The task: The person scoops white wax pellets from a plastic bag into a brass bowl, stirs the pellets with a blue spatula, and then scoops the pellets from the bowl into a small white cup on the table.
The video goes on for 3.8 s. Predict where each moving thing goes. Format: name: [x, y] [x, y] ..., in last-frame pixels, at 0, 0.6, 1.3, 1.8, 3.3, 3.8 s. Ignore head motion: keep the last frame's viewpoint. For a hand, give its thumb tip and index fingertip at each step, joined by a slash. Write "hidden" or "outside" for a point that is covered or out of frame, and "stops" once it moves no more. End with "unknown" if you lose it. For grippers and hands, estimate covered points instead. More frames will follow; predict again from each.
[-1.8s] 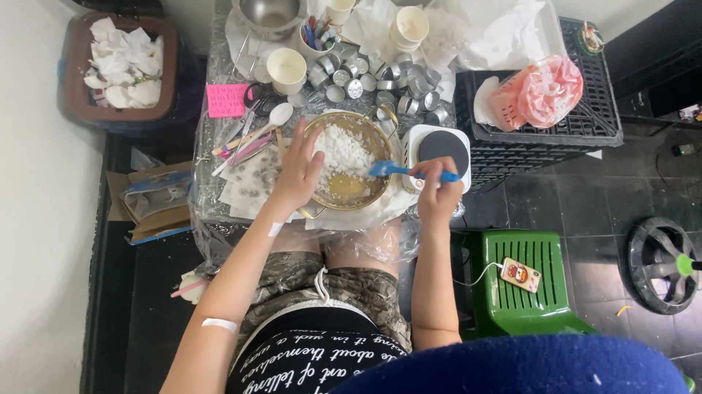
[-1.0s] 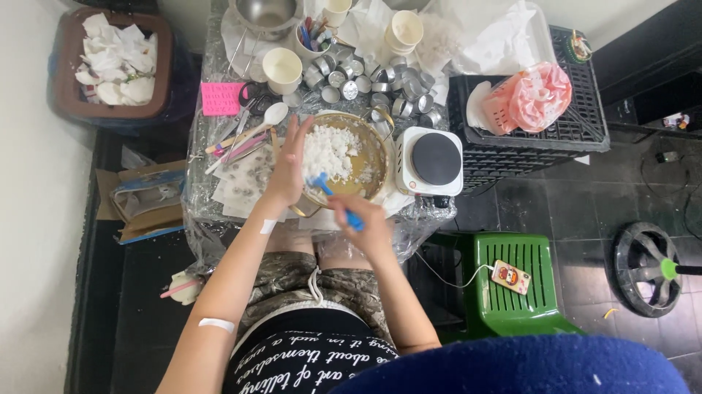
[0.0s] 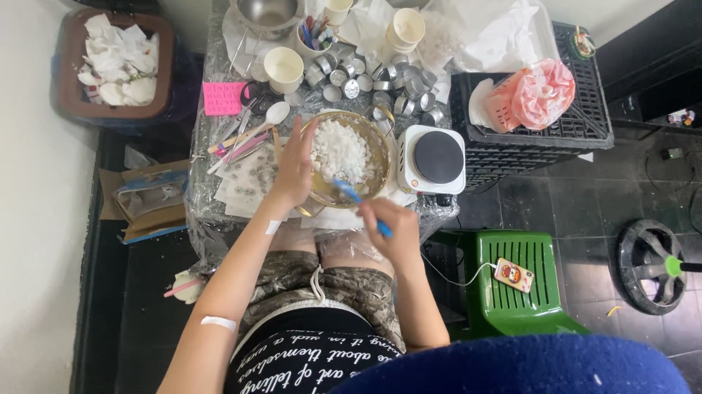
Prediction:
blue spatula: [363, 206] [393, 198] [387, 193] [381, 177] [394, 162] [386, 197]
left hand: [303, 156]/[312, 119] [296, 135]/[299, 121] [316, 146]/[317, 142] [322, 161]/[321, 137] [311, 139]/[318, 122] [308, 144]/[312, 119]
right hand: [367, 205]/[362, 207] [413, 197]/[403, 206] [402, 189]/[395, 198] [391, 168]/[387, 178] [403, 147]/[395, 161] [396, 184]/[393, 199]

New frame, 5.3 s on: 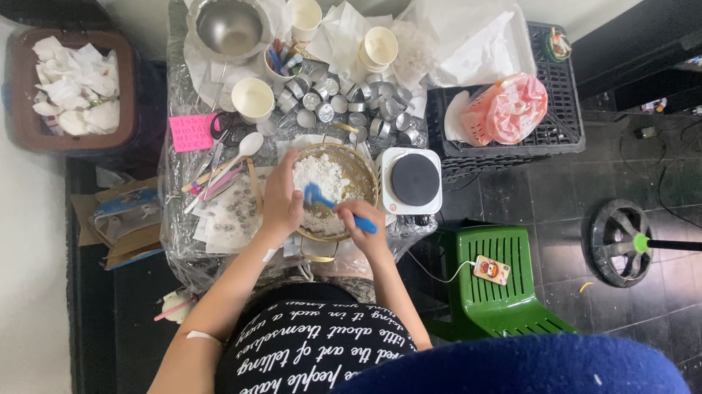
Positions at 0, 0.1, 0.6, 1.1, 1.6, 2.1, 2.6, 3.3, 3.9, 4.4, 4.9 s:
blue spatula: [338, 209] [349, 193] [364, 195] [386, 213] [368, 209] [353, 210] [348, 196] [347, 177] [367, 209] [388, 213] [362, 207]
left hand: [298, 190]/[291, 149] [298, 190]/[290, 149] [292, 192]/[289, 151] [294, 192]/[292, 152] [283, 196]/[291, 154] [283, 196]/[292, 155] [291, 195]/[291, 154] [298, 214]/[287, 166] [308, 205]/[291, 173] [308, 213]/[293, 193] [311, 218]/[289, 173]
right hand: [348, 209]/[344, 214] [354, 198]/[350, 203] [370, 192]/[363, 197] [391, 202]/[389, 212] [390, 202]/[385, 207] [364, 207]/[359, 211] [353, 181]/[352, 187] [360, 170]/[354, 175] [377, 194]/[370, 205] [405, 201]/[394, 213] [379, 202]/[371, 209]

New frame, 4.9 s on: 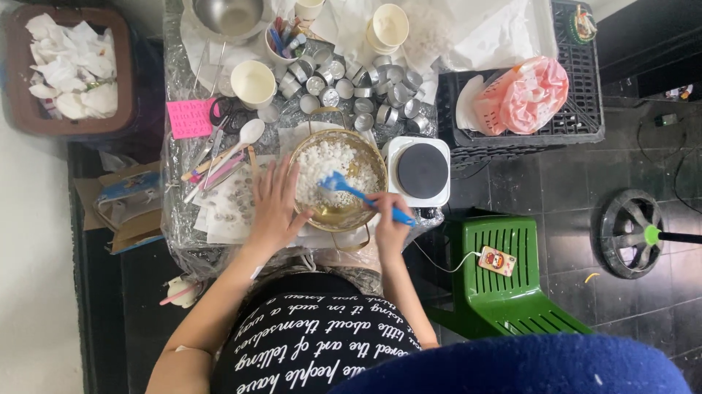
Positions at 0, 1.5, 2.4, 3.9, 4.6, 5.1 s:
blue spatula: [367, 199] [372, 213] [350, 201] [392, 192] [366, 192] [341, 191]
left hand: [315, 210]/[293, 163] [300, 191]/[290, 150] [300, 192]/[287, 152] [322, 212]/[285, 177] [318, 187]/[297, 152] [318, 190]/[293, 150]
right hand: [385, 195]/[377, 202] [382, 198]/[373, 210] [354, 195]/[352, 202] [403, 185]/[397, 187] [369, 194]/[367, 193] [339, 207]/[340, 197]

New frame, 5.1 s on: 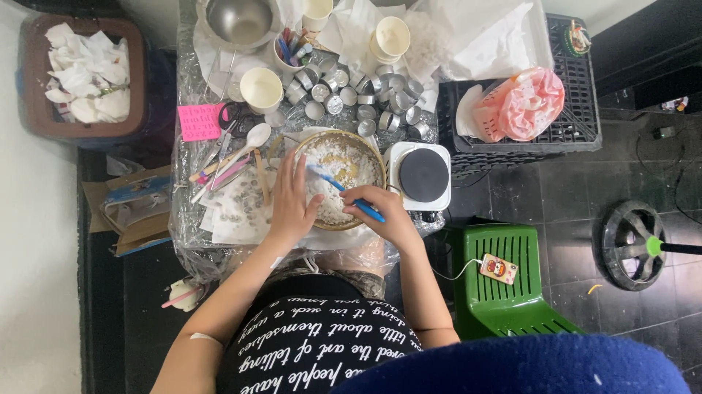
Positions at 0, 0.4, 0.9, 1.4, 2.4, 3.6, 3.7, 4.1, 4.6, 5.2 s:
blue spatula: [347, 194] [393, 190] [380, 188] [373, 193] [401, 187] [360, 187] [375, 194] [397, 187] [352, 204] [354, 194]
left hand: [324, 193]/[301, 155] [325, 194]/[295, 155] [324, 199]/[296, 155] [321, 199]/[295, 157] [322, 200]/[293, 158] [325, 204]/[295, 159] [325, 203]/[295, 160] [325, 202]/[299, 160] [325, 203]/[299, 160] [312, 209]/[293, 164]
right hand: [345, 210]/[346, 199] [395, 181]/[394, 187] [406, 179]/[395, 184] [391, 186]/[387, 188] [416, 181]/[407, 185] [361, 193]/[362, 193] [379, 188]/[378, 194] [396, 183]/[399, 182] [355, 204]/[355, 204] [363, 192]/[359, 195]

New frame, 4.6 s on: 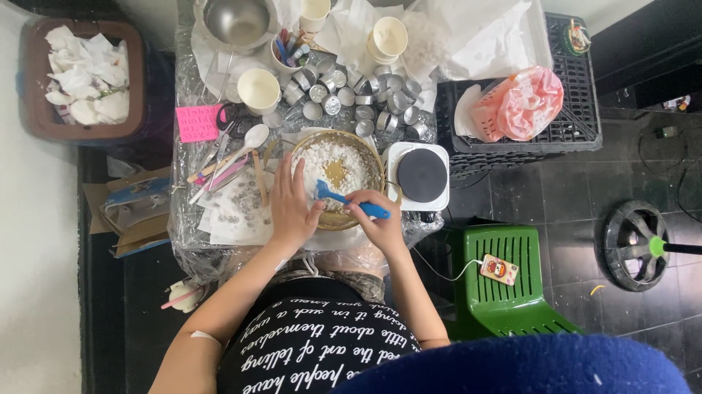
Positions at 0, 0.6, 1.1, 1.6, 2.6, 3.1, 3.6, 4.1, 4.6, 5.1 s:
blue spatula: [351, 202] [353, 192] [325, 181] [337, 165] [337, 174] [327, 182] [325, 209] [314, 174] [336, 169] [338, 179]
left hand: [323, 201]/[298, 159] [311, 207]/[292, 162] [283, 208]/[273, 155] [298, 213]/[281, 161] [295, 214]/[285, 163] [295, 214]/[283, 159] [291, 210]/[283, 158] [292, 215]/[278, 163] stops
right hand: [354, 202]/[354, 202] [362, 190]/[357, 194] [330, 176]/[331, 181] [346, 158]/[340, 165] [344, 168]/[338, 176] [334, 176]/[328, 187] [331, 207]/[328, 213] [316, 174]/[312, 177] [344, 167]/[338, 172] [342, 179]/[337, 183]

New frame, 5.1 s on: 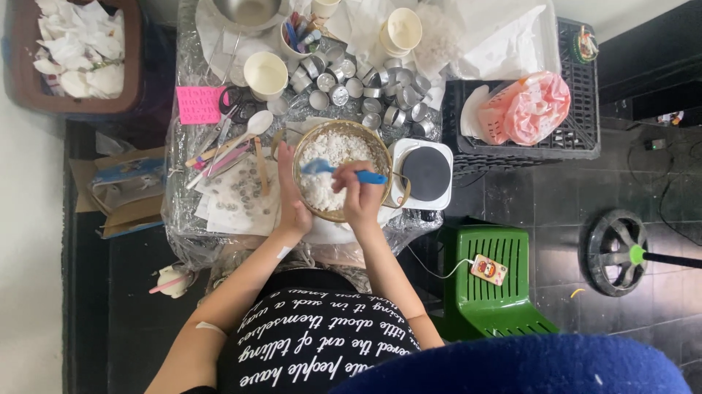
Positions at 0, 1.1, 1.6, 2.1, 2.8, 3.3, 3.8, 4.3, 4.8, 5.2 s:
blue spatula: [344, 172] [394, 173] [402, 158] [400, 165] [345, 162] [366, 198] [371, 196] [366, 199] [385, 196] [384, 155]
left hand: [295, 203]/[280, 149] [333, 192]/[297, 146] [336, 193]/[293, 150] [340, 201]/[291, 148] [340, 206]/[289, 146] [338, 205]/[290, 149] [338, 200]/[293, 149] [333, 201]/[295, 153] [352, 187]/[328, 135] [415, 73]/[418, 9]
right hand: [348, 172]/[343, 176] [402, 167]/[399, 167] [405, 157]/[406, 154] [401, 168]/[401, 163] [348, 169]/[348, 163] [369, 201]/[369, 200] [373, 197]/[373, 199] [368, 201]/[370, 196] [397, 194]/[400, 186] [395, 138]/[417, 122]

